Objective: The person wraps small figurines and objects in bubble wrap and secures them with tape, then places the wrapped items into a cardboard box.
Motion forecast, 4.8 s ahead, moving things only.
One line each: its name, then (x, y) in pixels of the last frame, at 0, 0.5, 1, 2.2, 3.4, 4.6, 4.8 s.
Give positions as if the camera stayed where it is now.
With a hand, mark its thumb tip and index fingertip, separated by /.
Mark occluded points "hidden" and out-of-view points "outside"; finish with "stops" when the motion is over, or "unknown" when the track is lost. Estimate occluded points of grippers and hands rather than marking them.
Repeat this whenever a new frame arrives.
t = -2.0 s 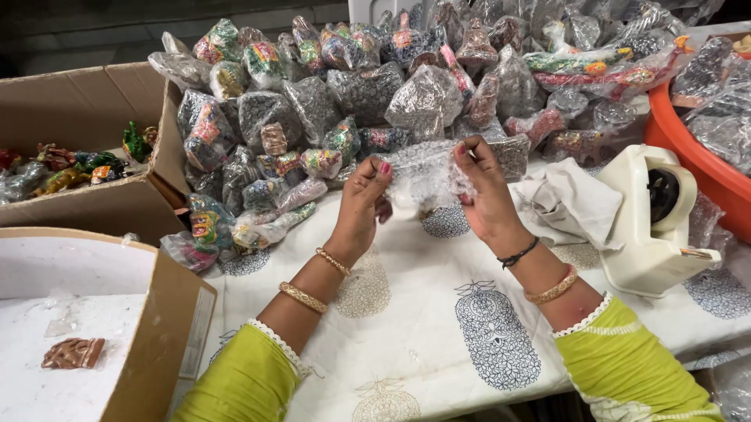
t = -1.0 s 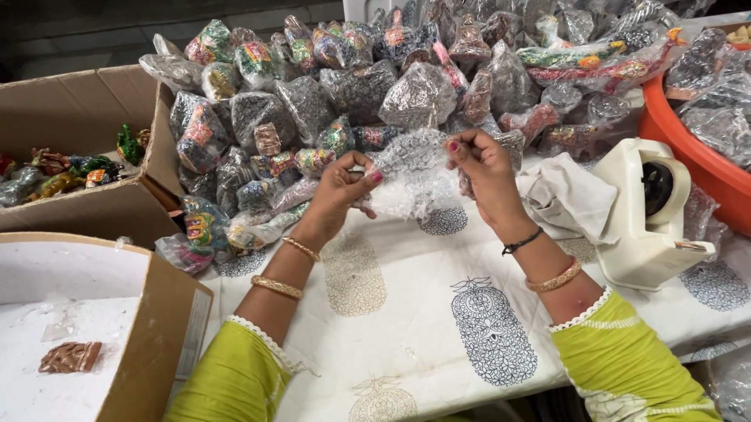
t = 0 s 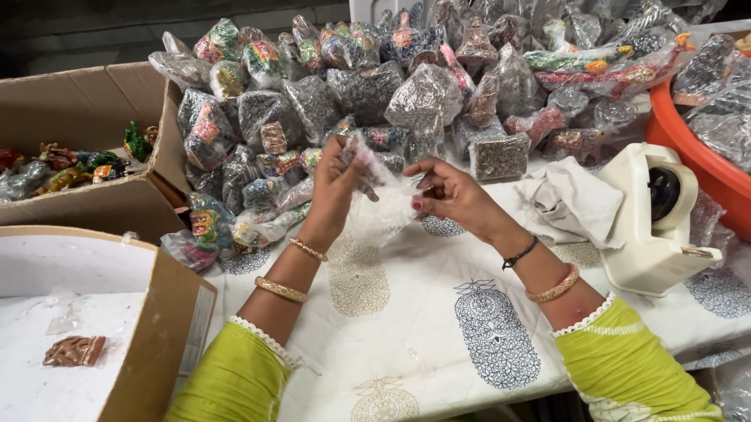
clear bubble wrap sheet: (381, 197) (392, 201) (401, 205) (417, 185) (410, 235) stops
small beige figurine: hidden hidden hidden hidden (414, 197) (410, 220) (409, 219)
left hand: (365, 158)/(360, 148) (353, 168)/(354, 168) (369, 180)/(375, 181) (385, 179)/(391, 160) (395, 232)/(401, 196) (386, 205)/(395, 184) (391, 203)/(397, 178)
right hand: (415, 206)/(409, 173) (442, 181)/(437, 183) (435, 181)/(432, 174) (459, 157)/(454, 151) (412, 206)/(415, 193) (416, 238)/(411, 213) (412, 235)/(414, 208)

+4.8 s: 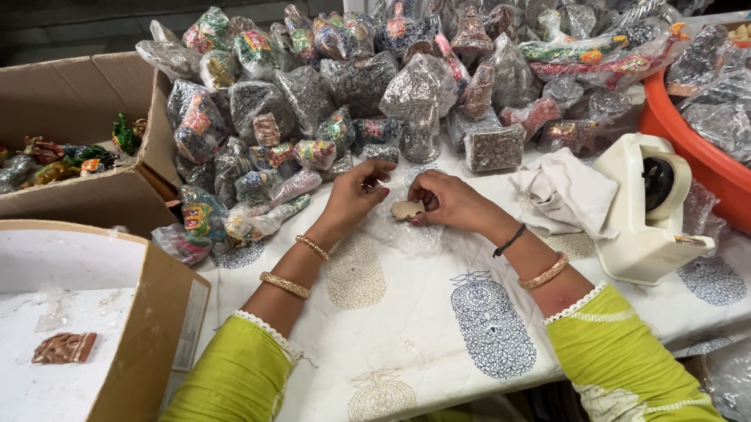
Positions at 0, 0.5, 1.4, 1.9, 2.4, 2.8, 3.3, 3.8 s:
clear bubble wrap sheet: (408, 229) (423, 213) (430, 211) (430, 212) (430, 218) (426, 214) (411, 217) (405, 216)
small beige figurine: (407, 210) (424, 161) (427, 147) (428, 147) (419, 167) (411, 188) (402, 203) (405, 201)
left hand: (389, 193)/(395, 169) (395, 205)/(399, 195) (424, 239)/(407, 199) (424, 239)/(409, 197) (423, 240)/(407, 191) (411, 231)/(399, 179) (393, 225)/(402, 181) (379, 211)/(393, 173)
right hand: (410, 226)/(412, 199) (438, 159)/(427, 165) (442, 153)/(429, 147) (442, 154)/(430, 147) (433, 167)/(423, 164) (421, 191)/(419, 183) (414, 214)/(416, 198) (415, 209)/(420, 193)

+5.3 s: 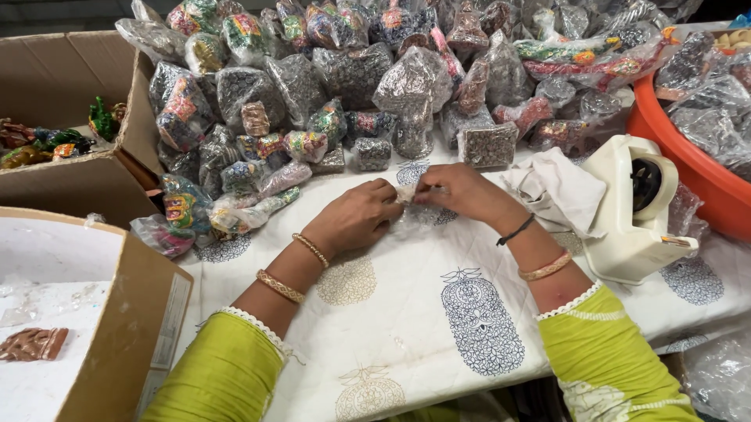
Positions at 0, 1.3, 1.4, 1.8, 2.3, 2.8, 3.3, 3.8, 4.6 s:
clear bubble wrap sheet: (415, 211) (407, 198) (405, 198) (411, 202) (412, 202) (408, 201) (406, 200) (400, 206) (410, 203)
left hand: (392, 222)/(392, 216) (402, 202)/(394, 181) (398, 197)/(392, 178) (400, 201)/(401, 179) (405, 207)/(401, 181) (401, 205)/(394, 177) (400, 207)/(394, 178) (399, 187)/(387, 171) (401, 205)/(401, 199)
right hand: (419, 200)/(422, 195) (410, 194)/(419, 182) (409, 195)/(418, 184) (412, 198)/(412, 183) (422, 218)/(414, 186) (421, 193)/(420, 184) (407, 213)/(409, 187) (406, 217)/(397, 190) (409, 214)/(398, 192)

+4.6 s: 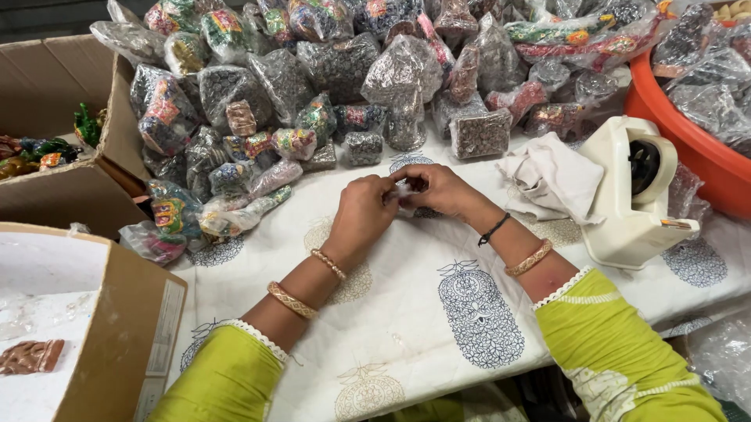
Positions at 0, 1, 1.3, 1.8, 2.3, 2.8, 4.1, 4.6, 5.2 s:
clear bubble wrap sheet: (402, 195) (395, 200) (400, 200) (403, 201) (403, 205) (405, 205) (392, 201) stops
left hand: (393, 197)/(392, 191) (400, 201)/(386, 185) (404, 201)/(390, 182) (400, 201)/(394, 192) (395, 202)/(394, 193) (402, 211)/(396, 194) (392, 202)/(386, 195) (389, 202)/(385, 198) (397, 203)/(385, 195)
right hand: (402, 206)/(390, 184) (402, 202)/(397, 192) (404, 185)/(411, 187) (406, 187)/(405, 181) (408, 198)/(409, 188) (404, 200)/(406, 191) (401, 216)/(393, 187) (398, 202)/(397, 192) (400, 199)/(398, 182)

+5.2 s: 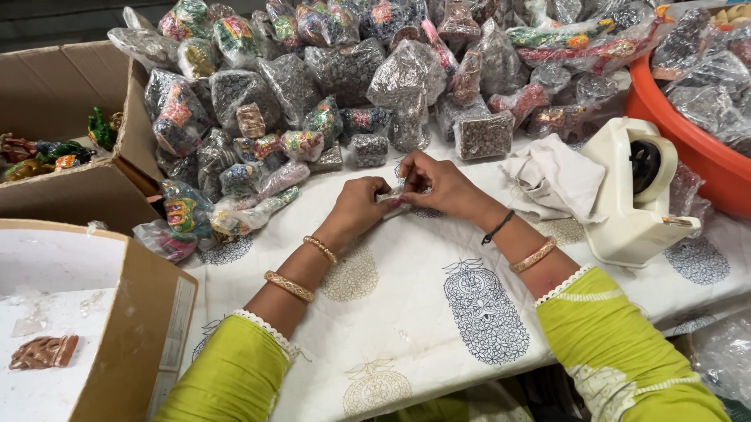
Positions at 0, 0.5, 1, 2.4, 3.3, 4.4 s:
right hand: (403, 199)/(401, 183) (404, 198)/(403, 180) (411, 201)/(405, 193) (631, 149)/(639, 146) (677, 206)/(687, 207) (667, 240)/(675, 239)

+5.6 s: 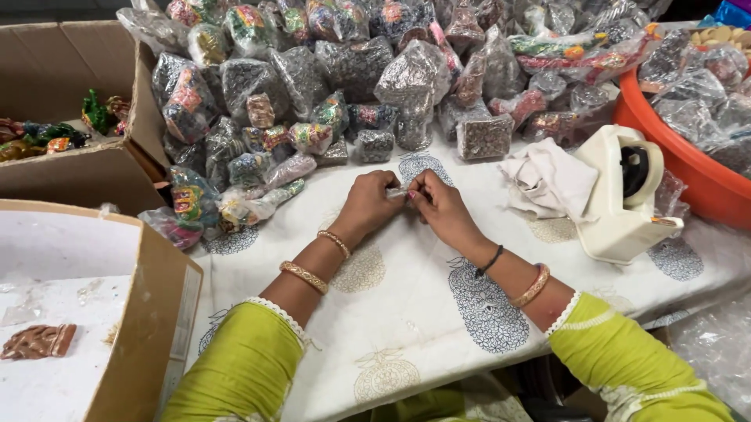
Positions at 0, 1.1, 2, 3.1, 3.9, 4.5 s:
clear bubble wrap sheet: (399, 193) (404, 197) (408, 195) (414, 182) (416, 175) (415, 173)
left hand: (406, 197)/(397, 190) (408, 198)/(401, 192) (405, 195)/(400, 191) (402, 165)/(404, 165) (417, 191)/(407, 160) (412, 189)/(408, 177)
right hand: (411, 195)/(413, 194) (411, 202)/(411, 191) (409, 205)/(412, 182) (433, 188)/(430, 174) (428, 183)/(422, 170) (425, 187)/(424, 178)

